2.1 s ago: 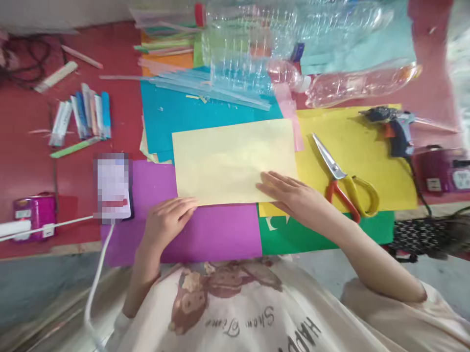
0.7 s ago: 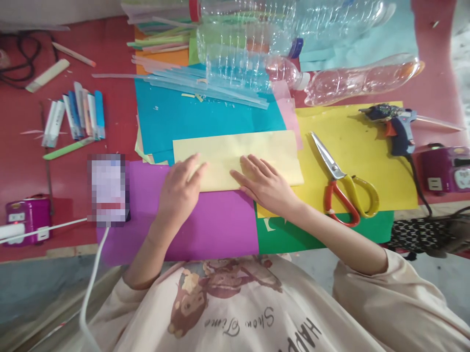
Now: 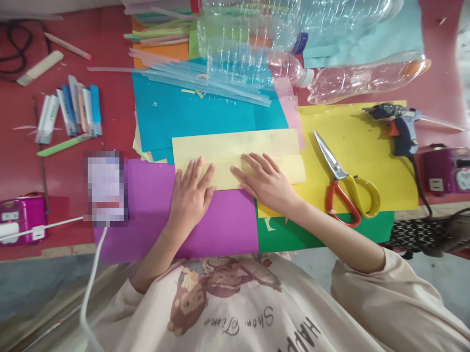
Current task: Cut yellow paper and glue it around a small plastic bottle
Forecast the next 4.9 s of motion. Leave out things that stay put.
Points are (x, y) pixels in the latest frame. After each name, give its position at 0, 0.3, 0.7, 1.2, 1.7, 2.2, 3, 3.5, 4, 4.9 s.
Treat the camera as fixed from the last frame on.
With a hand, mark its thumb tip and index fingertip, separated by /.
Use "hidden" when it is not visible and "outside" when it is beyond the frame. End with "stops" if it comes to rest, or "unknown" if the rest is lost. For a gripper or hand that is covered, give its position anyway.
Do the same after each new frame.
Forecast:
right hand: (240, 183)/(231, 169) (240, 182)/(230, 169) (239, 182)/(230, 168) (232, 199)/(222, 191) (266, 194)/(255, 188) (293, 192)/(282, 187) (250, 198)/(243, 186) (270, 193)/(262, 184) (301, 190)/(290, 182) (301, 190)/(294, 175)

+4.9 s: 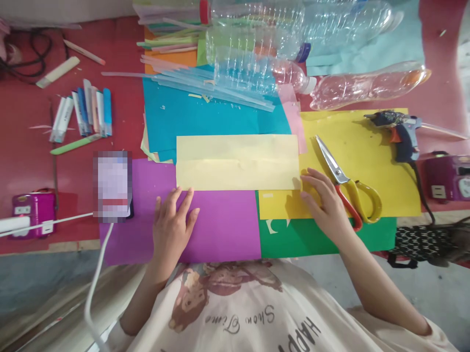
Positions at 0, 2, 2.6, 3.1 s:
pale yellow paper sheet: (238, 162) (260, 132) (254, 133) (233, 128)
right hand: (303, 193)/(297, 179) (264, 149)/(243, 158) (287, 139)/(278, 142) (324, 195)/(336, 172)

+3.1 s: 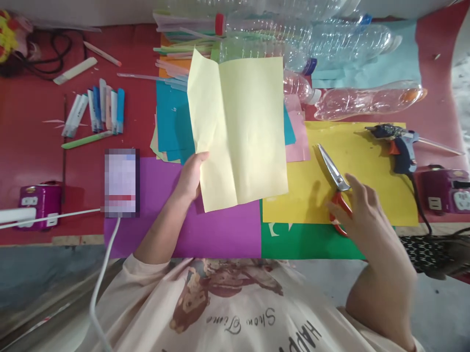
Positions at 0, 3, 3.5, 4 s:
pale yellow paper sheet: (241, 132) (196, 98) (203, 102) (201, 102)
red and yellow scissors: (344, 188) (274, 212) (273, 210) (271, 209)
left hand: (207, 152)/(209, 153) (189, 147)/(196, 144) (198, 152)/(201, 145) (195, 152)/(197, 148)
right hand: (326, 200)/(337, 179) (274, 222)/(265, 223) unknown

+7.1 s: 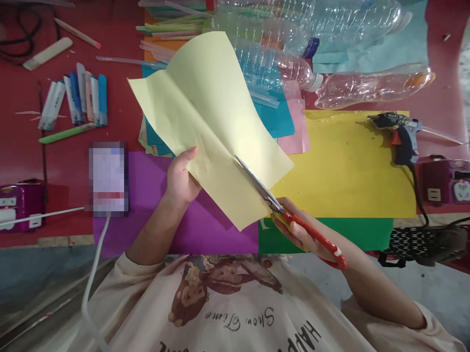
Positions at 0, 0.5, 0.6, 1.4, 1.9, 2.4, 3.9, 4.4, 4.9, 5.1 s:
pale yellow paper sheet: (214, 127) (219, 132) (220, 132) (227, 145) (228, 144) (228, 146) (234, 152) (238, 158) (234, 157) (234, 158)
red and yellow scissors: (275, 205) (273, 204) (273, 204) (275, 206) (277, 207) (277, 208) (274, 202) (273, 198) (268, 198) (267, 198)

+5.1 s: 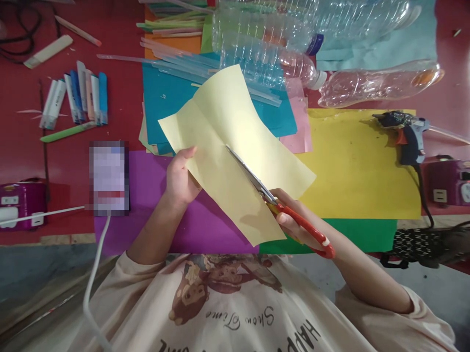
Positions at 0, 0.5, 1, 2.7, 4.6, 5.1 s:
pale yellow paper sheet: (235, 157) (243, 159) (246, 160) (257, 171) (261, 176) (261, 170)
red and yellow scissors: (269, 198) (277, 203) (272, 198) (273, 198) hidden (272, 193)
left hand: (195, 147)/(202, 140) (206, 144)/(212, 137) (210, 149)/(219, 140) (224, 160)/(220, 148) (229, 161)/(228, 161) (224, 154)/(220, 149)
right hand: (275, 214)/(261, 206) (284, 225)/(269, 213) (282, 217)/(266, 211) (282, 215)/(266, 210) unknown

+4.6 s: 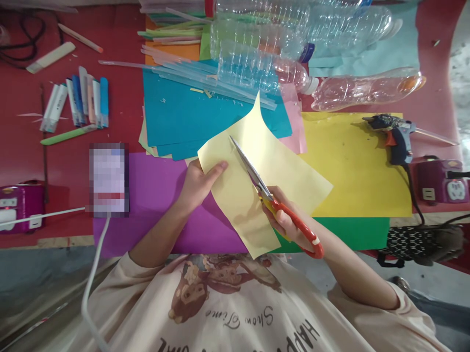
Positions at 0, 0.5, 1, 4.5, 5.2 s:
pale yellow paper sheet: (258, 176) (259, 171) (261, 172) (269, 166) (265, 169)
red and yellow scissors: hidden (269, 192) (266, 198) (329, 156) (334, 159)
left hand: (227, 162)/(226, 162) (222, 155)/(218, 151) (234, 154)/(224, 160) unknown

